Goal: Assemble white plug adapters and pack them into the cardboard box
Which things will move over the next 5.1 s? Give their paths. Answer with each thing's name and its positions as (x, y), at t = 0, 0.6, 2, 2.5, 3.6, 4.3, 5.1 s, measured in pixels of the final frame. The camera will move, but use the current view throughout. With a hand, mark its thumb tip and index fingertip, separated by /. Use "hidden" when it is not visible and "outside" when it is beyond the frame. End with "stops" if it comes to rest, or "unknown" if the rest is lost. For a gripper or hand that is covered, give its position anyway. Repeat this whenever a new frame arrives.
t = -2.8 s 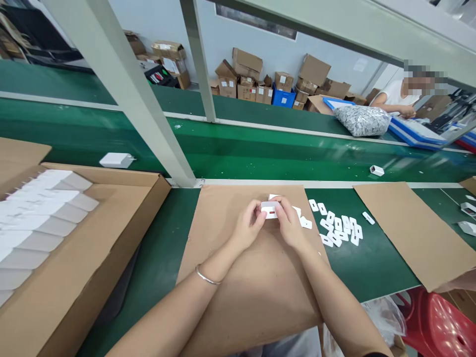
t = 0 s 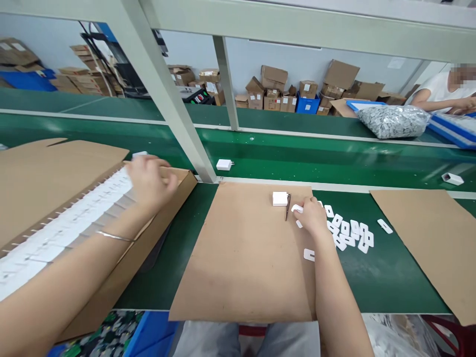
white plug adapter: (224, 165) (238, 167) (260, 210) (250, 205) (258, 202) (266, 201) (268, 200)
white slotted end cap: (297, 208) (300, 204) (278, 191) (263, 198) (259, 202) (266, 203) hidden
left hand: (177, 172)/(170, 167) (240, 173)/(239, 162) (275, 213)/(258, 201) (265, 205)/(251, 194) (255, 200)/(261, 188) (254, 197)/(267, 191) (258, 194)/(271, 195)
right hand: (298, 210)/(301, 206) (303, 203)/(303, 203) (280, 196)/(282, 194) (264, 208)/(265, 193) (260, 209)/(258, 199) (272, 198)/(269, 201) (267, 198)/(273, 197)

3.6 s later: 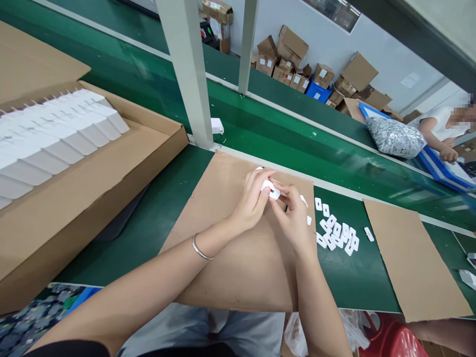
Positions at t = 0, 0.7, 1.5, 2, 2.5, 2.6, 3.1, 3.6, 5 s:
white plug adapter: (270, 189) (277, 189) (278, 189) (283, 185) (277, 185) (280, 183) (258, 168) (125, 93) (126, 115)
left hand: (267, 187)/(276, 173) (268, 183)/(279, 178) (272, 181)/(282, 183) (273, 182)/(279, 178) (273, 180)/(272, 181) (273, 178)/(276, 178) (270, 174)/(258, 161) (156, 109)/(131, 86) (143, 121)/(122, 120)
right hand: (271, 198)/(271, 186) (286, 188)/(278, 189) (279, 187)/(282, 186) (281, 190)/(287, 182) (273, 189)/(281, 182) (273, 190)/(284, 180) (277, 196)/(282, 175) (286, 192)/(287, 184) (292, 193)/(293, 187)

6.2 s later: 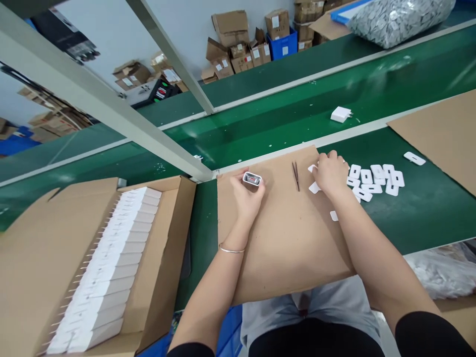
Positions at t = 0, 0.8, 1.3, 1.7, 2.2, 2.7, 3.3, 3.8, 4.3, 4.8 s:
white plug adapter: (252, 180) (253, 185) (259, 183) (266, 184) (260, 183) (259, 181) (261, 178) (258, 181) (258, 184) (269, 184)
white plug adapter: (198, 158) (198, 158) (198, 158) (198, 158) (198, 158) (198, 158) (259, 138) (264, 167) stops
white slotted end cap: (312, 169) (305, 164) (272, 179) (270, 185) (260, 182) (259, 180) (260, 178) (257, 180) (257, 184) (269, 185)
left hand: (261, 180)/(247, 176) (269, 186)/(246, 181) (272, 187)/(253, 176) (277, 194)/(264, 175) (258, 181)/(261, 178) (254, 173)/(262, 174) (251, 174)/(258, 174) (246, 177)/(253, 176) (245, 185)/(253, 179) (259, 186)/(255, 184)
right hand: (318, 165)/(318, 159) (302, 166)/(300, 158) (266, 181)/(267, 175) (262, 186)/(266, 185) (264, 188)/(260, 189) (266, 182)/(257, 172) (261, 145)/(257, 133) (269, 179)/(264, 177) (263, 175)/(262, 188) (273, 177)/(271, 184)

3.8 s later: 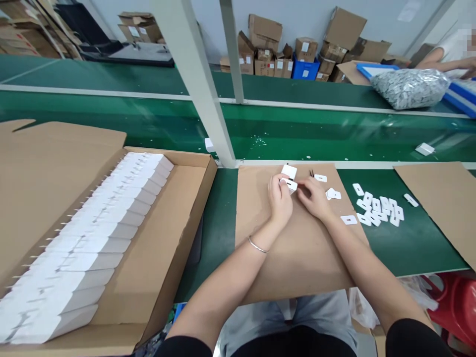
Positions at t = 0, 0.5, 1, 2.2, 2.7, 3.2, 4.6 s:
white plug adapter: (289, 185) (296, 190) (307, 192) (309, 193) (306, 192) (301, 187) (94, 292)
white slotted end cap: (290, 184) (297, 189) (309, 193) (310, 198) hidden hidden hidden
left hand: (282, 179)/(287, 180) (292, 187)/(294, 183) (304, 192)/(292, 188) (311, 192)/(300, 198) (305, 191)/(301, 196) (301, 189)/(300, 183) (112, 296)/(109, 281)
right hand: (301, 187)/(295, 183) (307, 183)/(293, 193) (320, 188)/(305, 192) (321, 187)/(310, 194) (309, 190)/(311, 195) (302, 197)/(305, 183) (308, 186)/(305, 190)

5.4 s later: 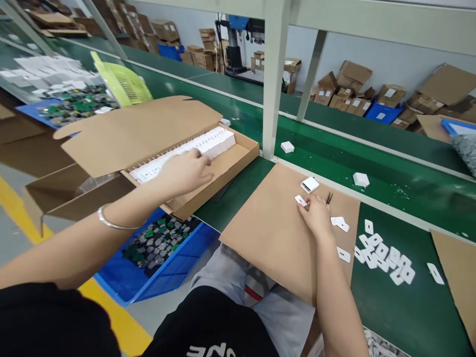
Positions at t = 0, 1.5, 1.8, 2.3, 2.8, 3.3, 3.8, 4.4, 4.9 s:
white plug adapter: (309, 184) (309, 184) (311, 188) (307, 196) (300, 191) (297, 191) (304, 195) stops
white plug adapter: (287, 147) (301, 171) (297, 171) stops
white slotted end cap: (300, 200) (320, 197) (325, 191) (336, 188) (319, 188) (307, 192) (305, 195) stops
left hand: (211, 176)/(207, 169) (300, 174)/(300, 165) (302, 184)/(318, 185) (307, 202)/(314, 194) (308, 199)/(299, 184) (301, 200)/(302, 186) (300, 200)/(308, 186) (302, 195)/(308, 190) (304, 194)/(310, 193)
right hand: (301, 204)/(304, 204) (319, 202)/(323, 200) (323, 195)/(326, 195) (334, 191)/(336, 194) (316, 191)/(320, 193) (303, 197)/(308, 192) (303, 200)/(305, 197) (313, 190)/(307, 198) (313, 191)/(311, 196)

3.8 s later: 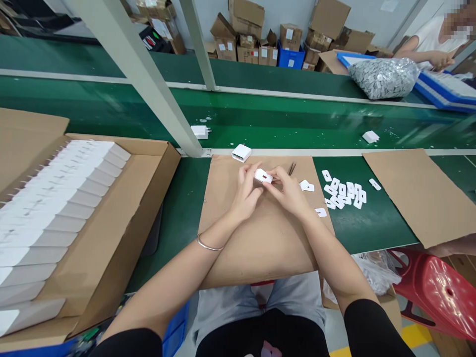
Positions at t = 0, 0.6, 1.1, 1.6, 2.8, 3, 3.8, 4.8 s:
white plug adapter: (262, 178) (263, 179) (264, 178) (263, 181) (252, 171) (256, 171) (164, 197) (41, 286)
white slotted end cap: (263, 177) (263, 179) (264, 179) (263, 182) (252, 168) (256, 169) hidden hidden
white slotted end cap: hidden (303, 186) (303, 186) (303, 186) (303, 184) (298, 181) (280, 173) (279, 175)
left hand: (261, 184)/(262, 164) (260, 180)/(264, 170) (262, 178)/(267, 172) (258, 176)/(265, 175) (250, 168)/(249, 169) (257, 170)/(249, 168) (175, 186)/(166, 174) (60, 273)/(44, 269)
right hand: (265, 183)/(265, 179) (269, 170)/(267, 179) (270, 170)/(270, 174) (268, 172)/(267, 178) (299, 185)/(309, 182) (295, 186)/(300, 179) (278, 176)/(282, 172) (279, 179)/(281, 175)

